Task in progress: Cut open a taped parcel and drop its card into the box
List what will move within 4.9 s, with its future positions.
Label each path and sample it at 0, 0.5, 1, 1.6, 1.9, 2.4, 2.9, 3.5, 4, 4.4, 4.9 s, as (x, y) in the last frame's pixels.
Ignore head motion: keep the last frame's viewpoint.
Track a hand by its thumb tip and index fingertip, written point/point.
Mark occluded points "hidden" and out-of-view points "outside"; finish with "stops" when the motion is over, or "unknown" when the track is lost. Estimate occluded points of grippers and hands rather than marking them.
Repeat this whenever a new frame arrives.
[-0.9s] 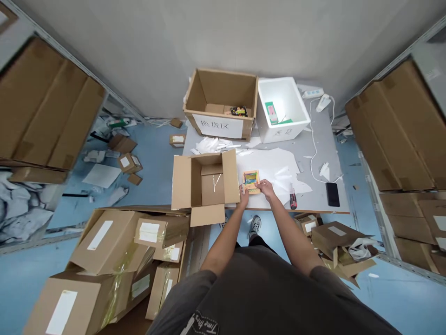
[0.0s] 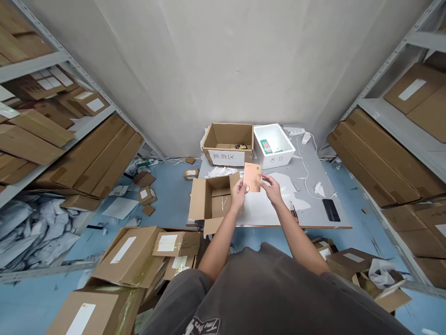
orange picture card: (252, 177) (253, 178) (254, 168) (255, 175) (260, 174) (255, 157) (236, 129) hidden hidden hidden hidden
white wrapping sheet: (258, 201) (258, 201) (258, 201) (258, 201) (258, 201) (258, 201) (258, 201) (258, 201) (258, 201) (268, 203) (267, 197)
left hand: (248, 182)/(247, 177) (248, 185)/(243, 177) (249, 173)/(251, 170) (251, 179)/(253, 177) (256, 179)/(257, 176) (255, 174)/(253, 161) (232, 143)/(234, 132) (238, 150)/(238, 139) (263, 200)/(263, 190) (260, 210)/(260, 205) (258, 202)/(261, 201)
right hand: (258, 181)/(260, 176) (260, 183)/(261, 182) (261, 177)/(261, 172) (262, 180)/(263, 178) (267, 180)/(268, 177) (258, 164)/(260, 152) (237, 143)/(237, 130) (252, 150)/(253, 138) (282, 195)/(281, 185) (281, 210)/(280, 205) (277, 197)/(274, 195)

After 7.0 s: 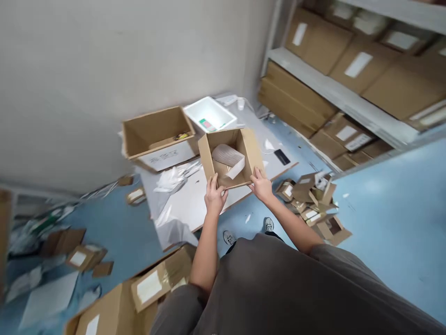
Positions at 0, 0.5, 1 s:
small open cardboard parcel box: (229, 159) (371, 163) (413, 204)
white wrapping sheet: (229, 160) (371, 160) (413, 199)
left hand: (226, 190)/(226, 191) (342, 179)/(342, 180) (384, 203)/(399, 196)
right hand: (250, 185)/(250, 181) (365, 195)/(368, 193) (398, 225)/(412, 219)

